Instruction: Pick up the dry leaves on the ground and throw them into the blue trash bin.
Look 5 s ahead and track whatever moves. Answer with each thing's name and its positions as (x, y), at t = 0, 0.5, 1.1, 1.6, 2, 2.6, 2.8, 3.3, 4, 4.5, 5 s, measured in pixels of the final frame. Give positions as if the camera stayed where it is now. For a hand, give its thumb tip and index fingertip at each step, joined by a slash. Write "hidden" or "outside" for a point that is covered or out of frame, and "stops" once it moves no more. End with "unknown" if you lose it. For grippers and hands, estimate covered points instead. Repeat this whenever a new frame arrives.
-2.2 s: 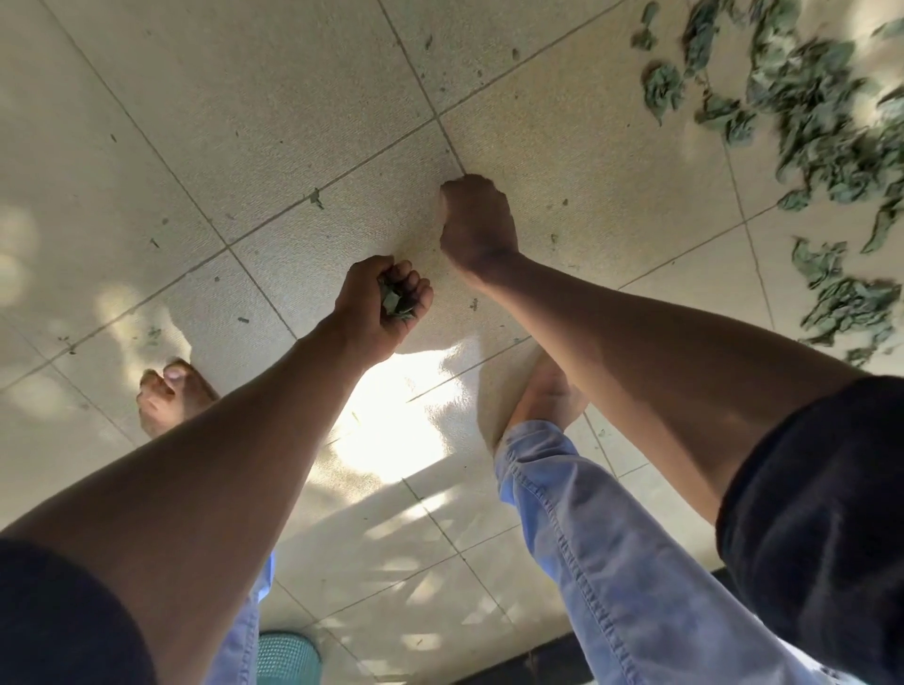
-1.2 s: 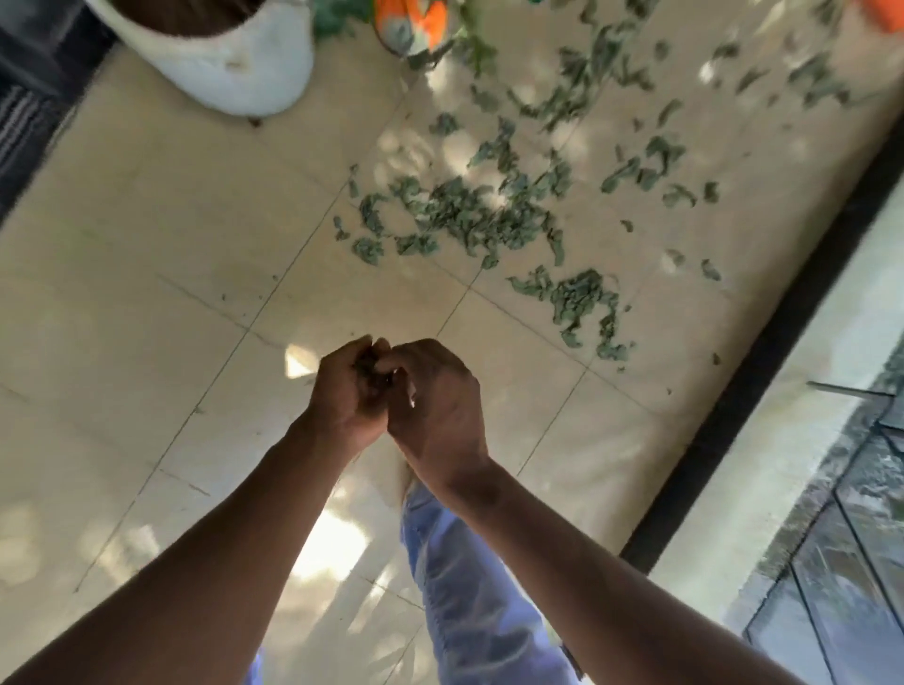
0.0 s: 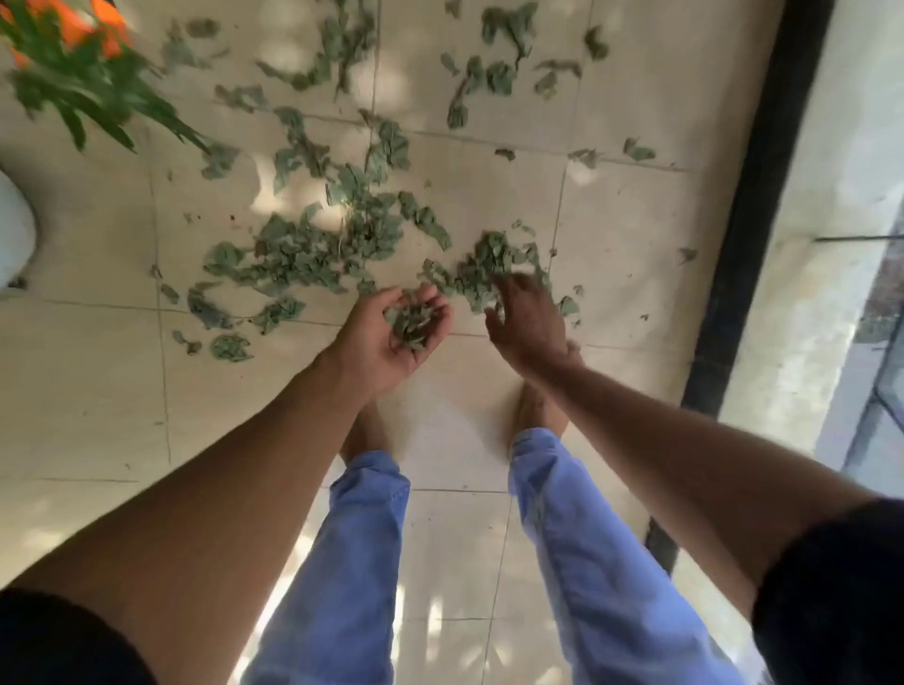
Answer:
bunch of dry green leaves: (412, 323) (426, 328) (438, 307) (425, 309) (432, 300) (447, 296) (448, 292) (429, 287) (410, 294) (425, 300) (442, 309)
left hand: (407, 290)/(441, 295) (419, 300)/(444, 302) (441, 277)/(465, 274) (424, 281)/(443, 282) (428, 276)/(442, 271) (447, 275)/(460, 269) (445, 270)/(456, 263) (414, 263)/(435, 264) (403, 261)/(421, 268) (414, 267)/(432, 274) (432, 276)/(450, 285)
right hand: (489, 310)/(492, 270) (505, 296)/(484, 286) (460, 316)/(441, 297) (444, 313)/(441, 289) (554, 325)/(531, 269) (539, 302)/(524, 298) (506, 320)/(509, 306) (468, 317)/(464, 306) (440, 303)/(435, 296) (542, 313)/(544, 280) (526, 303)/(523, 279)

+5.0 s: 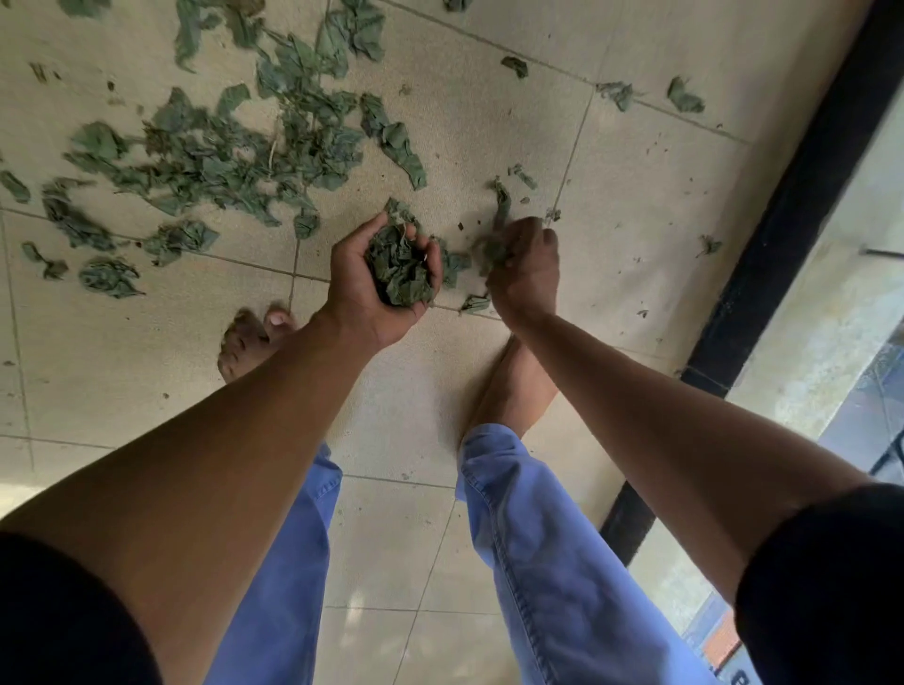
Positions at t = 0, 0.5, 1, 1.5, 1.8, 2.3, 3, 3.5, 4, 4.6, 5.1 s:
bunch of dry green leaves: (400, 264) (366, 254) (350, 246) (322, 253) (313, 260) (322, 286) (351, 280) (340, 282) (301, 264) (286, 252) (274, 253)
left hand: (393, 217)/(415, 233) (359, 203)/(382, 221) (343, 196)/(365, 213) (312, 201)/(336, 220) (303, 209)/(325, 225) (306, 237)/(332, 249) (359, 235)/(381, 266) (350, 233)/(362, 261) (295, 213)/(303, 230) (274, 195)/(288, 212) (261, 202)/(270, 217)
right hand: (511, 272)/(512, 241) (451, 301)/(450, 223) (471, 287)/(456, 243) (394, 279)/(405, 204) (396, 250)/(384, 207) (398, 247)/(403, 251) (367, 308)/(358, 300) (372, 305)/(354, 289) (405, 287)/(367, 249) (325, 254)/(324, 255) (394, 260)/(377, 223)

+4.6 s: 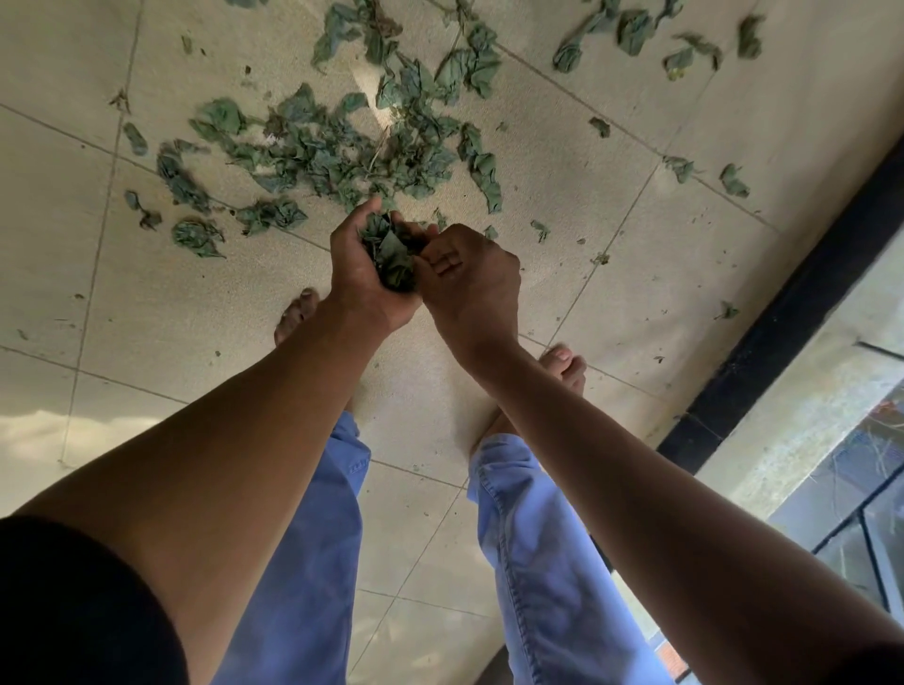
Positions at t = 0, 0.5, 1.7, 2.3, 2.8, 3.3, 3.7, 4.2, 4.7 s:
bunch of dry green leaves: (391, 253) (369, 248) (316, 245) (381, 279) (411, 277) (375, 299) (260, 323) (165, 313) (96, 361)
left hand: (388, 201)/(402, 220) (367, 202)/(376, 218) (315, 191)/(324, 215) (377, 226)/(387, 247) (415, 226)/(433, 269) (373, 251)/(391, 278) (264, 270)/(284, 296) (148, 267)/(153, 280) (68, 323)/(68, 348)
right hand: (425, 261)/(425, 262) (469, 274)/(463, 240) (450, 246)/(467, 216) (439, 257)/(435, 236) (428, 310)/(416, 275) (402, 302)/(401, 312) (307, 309)/(258, 280) (162, 278)/(130, 244) (189, 236)/(153, 203)

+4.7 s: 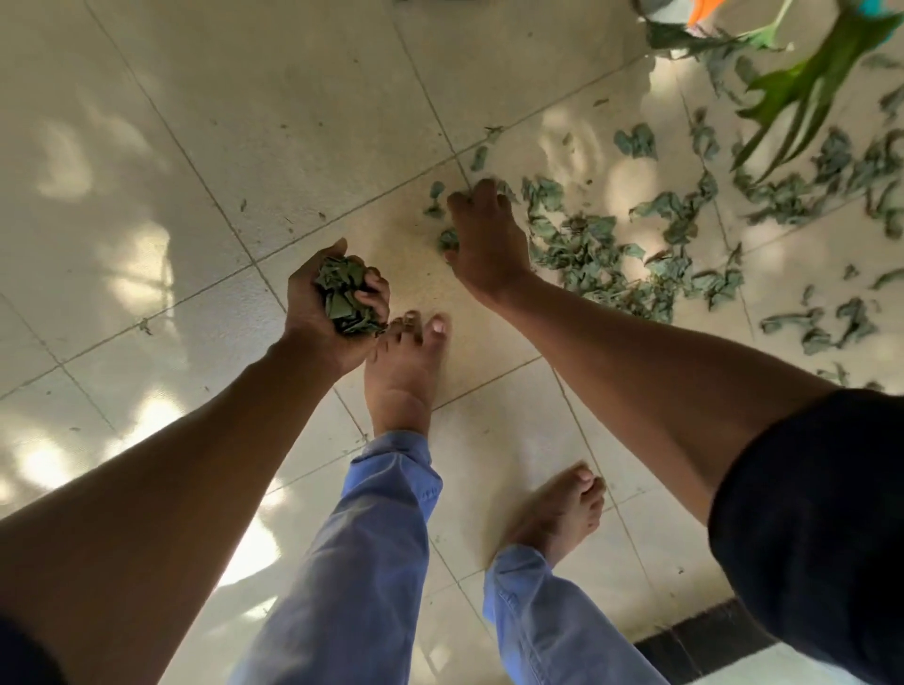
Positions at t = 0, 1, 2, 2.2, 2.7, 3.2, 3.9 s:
bunch of dry green leaves: (347, 295) (445, 311) (416, 310) (386, 306) (351, 303) (360, 299) (398, 268)
left hand: (351, 251)/(346, 273) (449, 269)/(454, 301) (415, 267)/(439, 291) (387, 271)/(400, 301) (359, 271)/(381, 266) (354, 260)/(362, 277) (406, 252)/(404, 274)
right hand: (459, 247)/(458, 209) (449, 332)/(440, 326) (437, 325)/(441, 332) (412, 327)/(407, 331) (432, 258)/(419, 198) (466, 247)/(447, 246) (407, 296)/(400, 299)

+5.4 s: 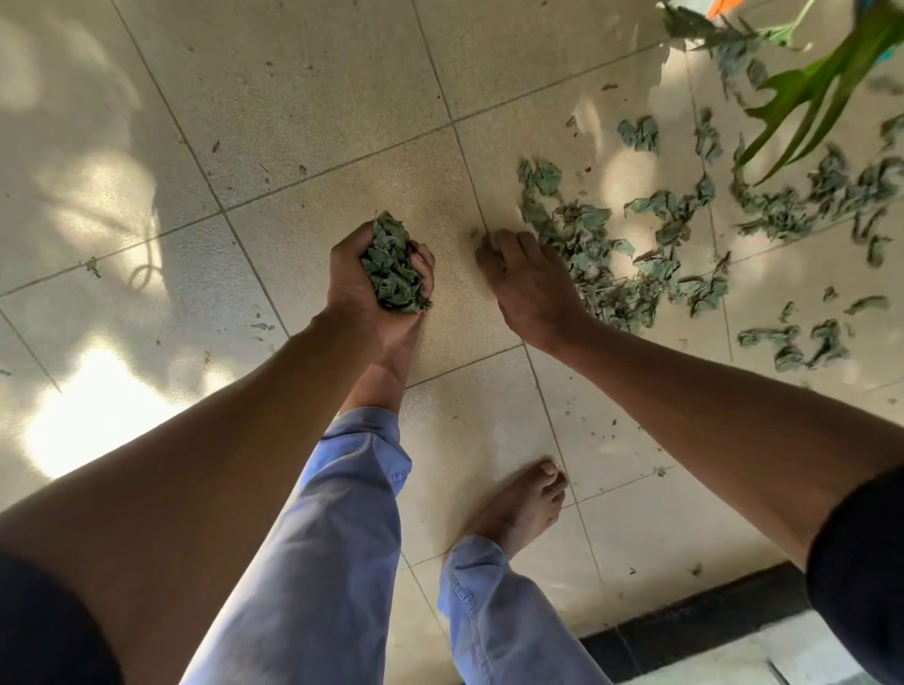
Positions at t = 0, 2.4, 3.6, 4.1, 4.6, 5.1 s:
bunch of dry green leaves: (394, 266) (433, 306) (343, 279) (439, 300) (445, 313) (472, 338)
left hand: (394, 229)/(401, 237) (447, 265)/(448, 273) (344, 237)/(350, 253) (443, 262)/(451, 276) (456, 270)/(461, 286) (483, 299)/(487, 314)
right hand: (521, 292)/(496, 253) (526, 296)/(511, 267) (441, 293)/(439, 277) (536, 329)/(567, 290) (536, 326)/(521, 293) (561, 319)/(556, 310)

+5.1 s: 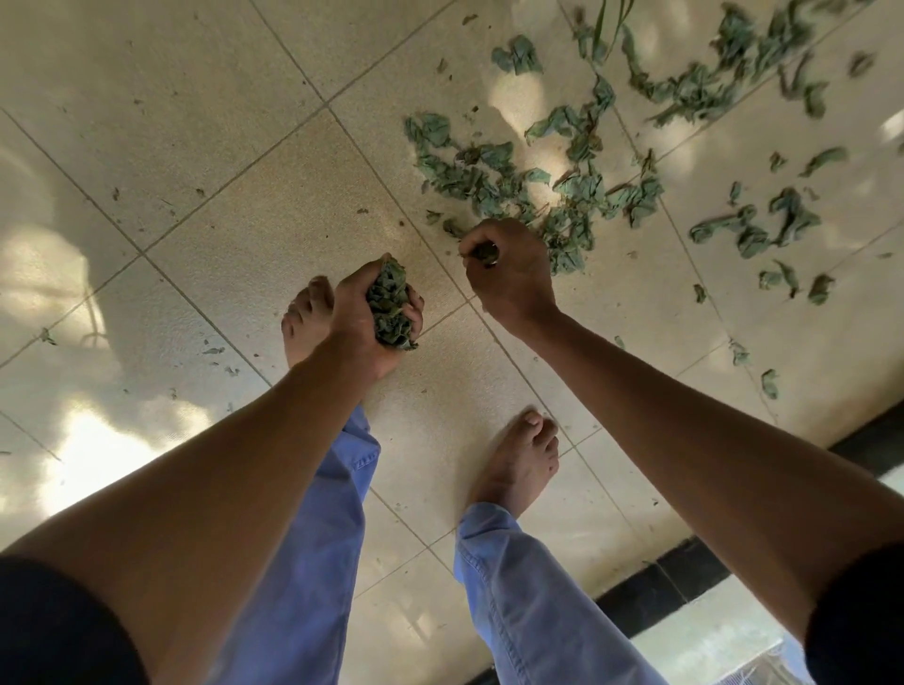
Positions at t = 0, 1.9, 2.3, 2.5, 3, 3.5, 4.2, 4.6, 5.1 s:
bunch of dry green leaves: (391, 304) (435, 263) (66, 91) hidden hidden hidden outside outside hidden
left hand: (392, 263)/(397, 276) (434, 210)/(476, 251) unknown
right hand: (480, 262)/(470, 254) (456, 288)/(453, 256) unknown

